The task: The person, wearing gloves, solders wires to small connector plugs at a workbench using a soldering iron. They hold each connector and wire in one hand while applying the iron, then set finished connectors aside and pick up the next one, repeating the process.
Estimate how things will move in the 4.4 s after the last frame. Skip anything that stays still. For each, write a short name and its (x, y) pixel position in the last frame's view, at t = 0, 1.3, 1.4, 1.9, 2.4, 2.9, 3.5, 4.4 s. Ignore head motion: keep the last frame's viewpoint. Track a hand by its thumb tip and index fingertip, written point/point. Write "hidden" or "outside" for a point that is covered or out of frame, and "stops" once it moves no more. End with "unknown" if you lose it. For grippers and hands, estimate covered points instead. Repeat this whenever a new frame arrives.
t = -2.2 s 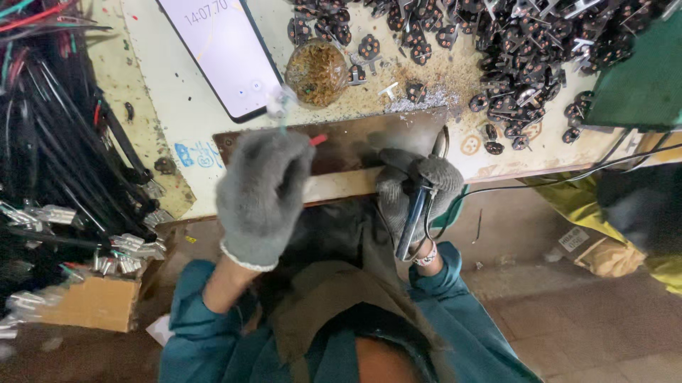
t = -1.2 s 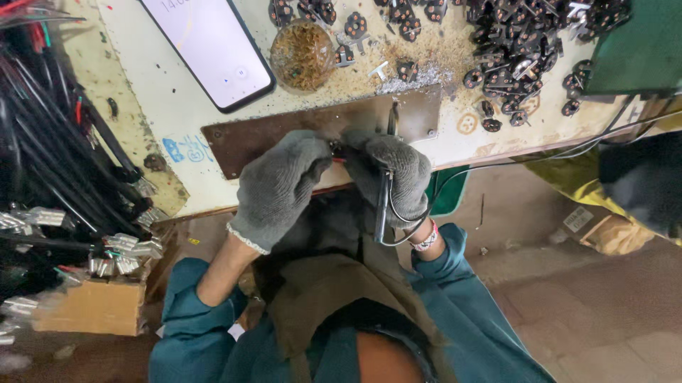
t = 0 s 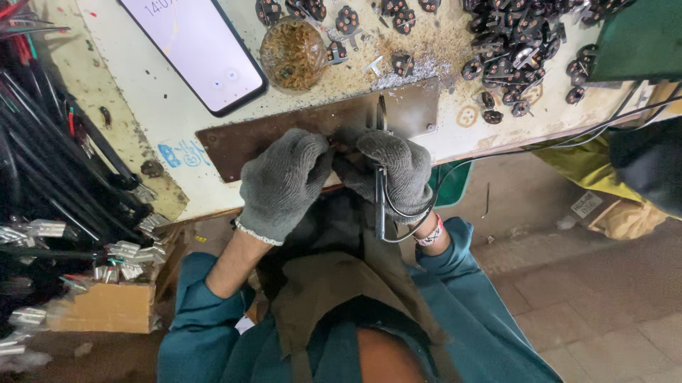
soldering iron with blue handle: (380, 174) (384, 211) (389, 202) (389, 201) (384, 203) (405, 189) (423, 144) (423, 180)
black cable with red and green wires: (312, 170) (297, 182) (296, 180) (294, 177) (294, 179) (302, 178) (292, 175) (301, 179)
small round black connector: (336, 143) (334, 145) (334, 143) (334, 141) (335, 144) (336, 145) (320, 146) (340, 145)
small round black connector: (402, 64) (402, 64) (402, 64) (402, 64) (402, 64) (402, 64) (371, 101) (359, 120)
left hand: (329, 156)/(322, 145) (330, 161)/(325, 151) (331, 158)/(326, 150) (330, 156)/(326, 148) (331, 156)/(326, 150) (328, 158)/(325, 153) (315, 155)/(311, 150) (334, 156)/(328, 154)
right hand: (338, 166)/(363, 144) (363, 204)/(363, 190) (363, 203)/(365, 188) (361, 192)/(361, 178) (360, 199)/(361, 185) (367, 175)/(376, 165) (382, 109)/(411, 94) (390, 172)/(401, 158)

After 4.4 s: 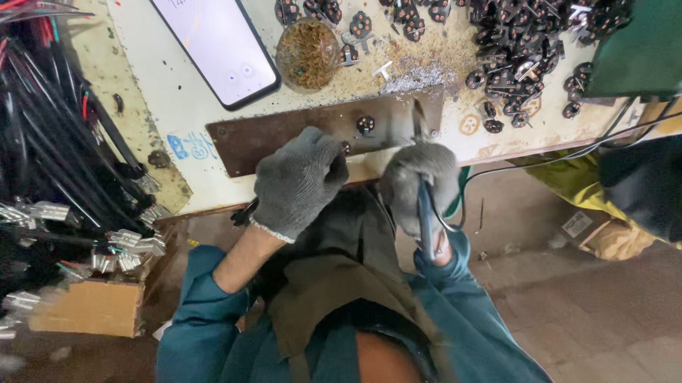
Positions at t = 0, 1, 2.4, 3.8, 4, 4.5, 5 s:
soldering iron with blue handle: (423, 186) (388, 165) (427, 176) (405, 191) (395, 189) (408, 191) (403, 175)
black cable with red and green wires: hidden hidden (336, 196) (320, 188) (314, 195) (316, 199) (274, 117)
left hand: (338, 158)/(332, 156) (302, 181)/(292, 158) (329, 216)/(329, 196) (324, 184)/(321, 173) (326, 193)/(331, 186) (336, 192)/(333, 187) (303, 90)/(289, 87)
right hand: (392, 177)/(403, 164) (357, 147)/(381, 139) (361, 156)/(368, 147) (348, 186)/(364, 169) (342, 200)/(382, 164) (352, 187)/(391, 166) (356, 156)/(386, 150)

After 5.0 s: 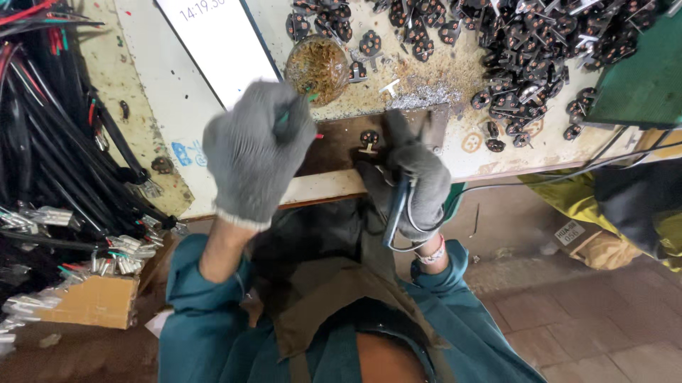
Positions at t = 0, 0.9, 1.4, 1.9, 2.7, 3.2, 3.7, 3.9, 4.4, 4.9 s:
soldering iron with blue handle: (404, 187) (409, 213) (395, 209) (400, 206) (394, 210) (393, 209) (399, 211) (356, 208) (395, 200) (401, 194)
black cable with red and green wires: (279, 128) (298, 182) (298, 182) (299, 181) (298, 180) (298, 181) (287, 184) (291, 181) (295, 186) (308, 187)
small round black connector: (369, 139) (351, 146) (350, 143) (352, 141) (352, 141) (349, 143) (332, 147) (334, 144) (333, 143) (327, 141)
left hand: (309, 102)/(296, 99) (345, 165)/(338, 150) (346, 159)/(340, 147) (349, 161)/(343, 148) (348, 162)/(344, 143) (349, 165)/(342, 146) (329, 159)/(321, 153) (329, 153)/(323, 151) (336, 158)/(321, 148) (331, 180)/(327, 174)
right hand: (357, 165)/(388, 162) (381, 189)/(393, 180) (369, 195)/(374, 186) (373, 187)/(379, 178) (365, 189)/(373, 181) (373, 189)/(376, 182) (359, 188)/(362, 182) (339, 192)/(340, 185) (343, 182)/(350, 175) (349, 187)/(378, 157)

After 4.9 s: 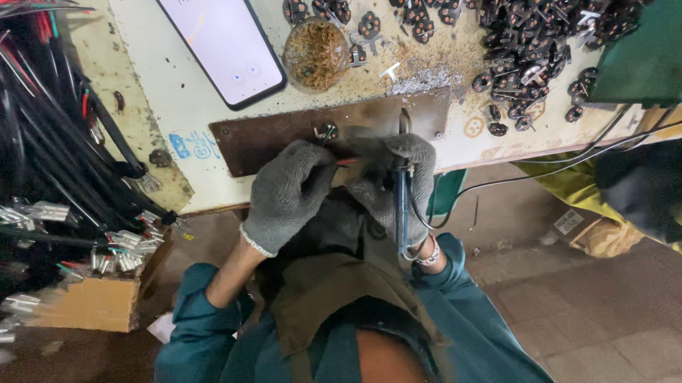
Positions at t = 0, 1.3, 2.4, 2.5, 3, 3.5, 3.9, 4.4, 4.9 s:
soldering iron with blue handle: (403, 183) (417, 182) (384, 182) (387, 179) (394, 177) (392, 205) (396, 201) (401, 204) (387, 214)
black cable with red and green wires: (309, 179) (279, 157) (307, 173) (307, 174) (301, 175) stops
small round black connector: (327, 131) (275, 89) (340, 146) (340, 144) (340, 144) (340, 148) (341, 144) (344, 151) (342, 151)
left hand: (332, 170)/(328, 164) (309, 122)/(292, 119) (332, 157)/(326, 146) (333, 156)/(328, 147) (331, 161)/(329, 146) (336, 163)/(330, 154) (335, 160)/(334, 148) (336, 168)/(332, 154) (334, 166)/(331, 152)
right hand: (350, 178)/(379, 147) (378, 155)/(387, 148) (347, 170)/(372, 150) (346, 170)/(358, 149) (351, 193)/(383, 157) (371, 186)/(372, 180) (373, 175)/(376, 176) (372, 184)/(373, 173) (363, 197)/(362, 184)

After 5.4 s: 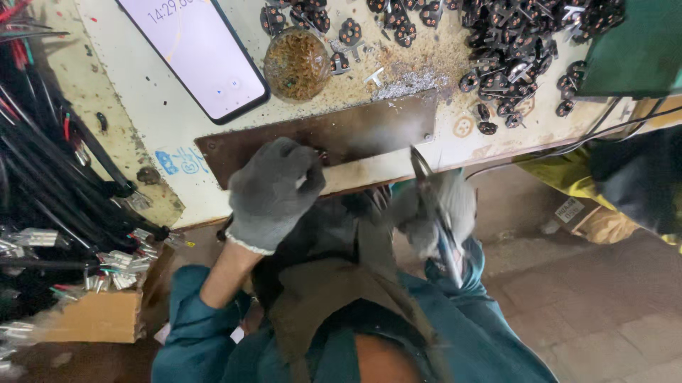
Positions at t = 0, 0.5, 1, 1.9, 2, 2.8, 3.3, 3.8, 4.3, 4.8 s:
soldering iron with blue handle: (436, 213) (445, 119) (360, 206) (405, 166) (406, 165) (396, 167) (401, 201) (411, 194) (398, 186) (402, 198)
black cable with red and green wires: (286, 186) (287, 182) (283, 181) (303, 190) (299, 117) hidden hidden hidden hidden hidden
black cable with red and green wires: hidden hidden hidden hidden hidden hidden (91, 234) (305, 194) stops
small round black connector: (322, 157) (316, 154) (316, 151) (379, 179) hidden hidden hidden hidden hidden hidden
left hand: (315, 165)/(310, 162) (309, 164)/(303, 161) (312, 159)/(307, 155) (302, 203)/(297, 182) (307, 167)/(300, 136) (119, 167)/(90, 182) (174, 199)/(168, 189) (326, 197)/(323, 192) (323, 192)/(323, 184) (320, 194)/(314, 184)
right hand: (400, 178)/(410, 169) (397, 71)/(440, 56) (341, 166)/(344, 154) (372, 144)/(404, 130) (377, 150)/(407, 130) (364, 144)/(388, 137) (348, 173)/(355, 161) (367, 168)/(355, 171) (338, 187)/(348, 173) (342, 191)/(354, 177)

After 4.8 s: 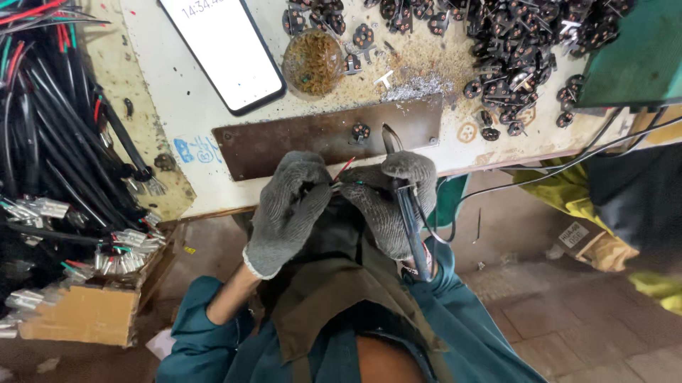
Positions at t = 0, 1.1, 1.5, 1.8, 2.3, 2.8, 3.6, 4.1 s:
soldering iron with blue handle: (406, 202) (402, 191) (413, 203) (390, 180) (382, 182) (402, 207) (395, 205) (394, 209)
black cable with red and green wires: (311, 191) (310, 194) (309, 189) (281, 117) (298, 174) (299, 182) stops
small round black connector: (360, 131) (360, 131) (360, 131) (357, 133) (343, 140) stops
left hand: (327, 192)/(321, 181) (335, 193)/(335, 192) (334, 177)/(325, 169) (316, 80)/(302, 83) (327, 154)/(319, 148) (337, 161)/(331, 147) (344, 166)/(336, 146) (344, 168)/(336, 148)
right hand: (348, 193)/(360, 180) (353, 187)/(359, 176) (370, 170)/(381, 155) (354, 153)/(381, 149) (350, 168)/(365, 148) (372, 184)/(377, 177) (372, 180)/(375, 176) (371, 179)/(380, 187)

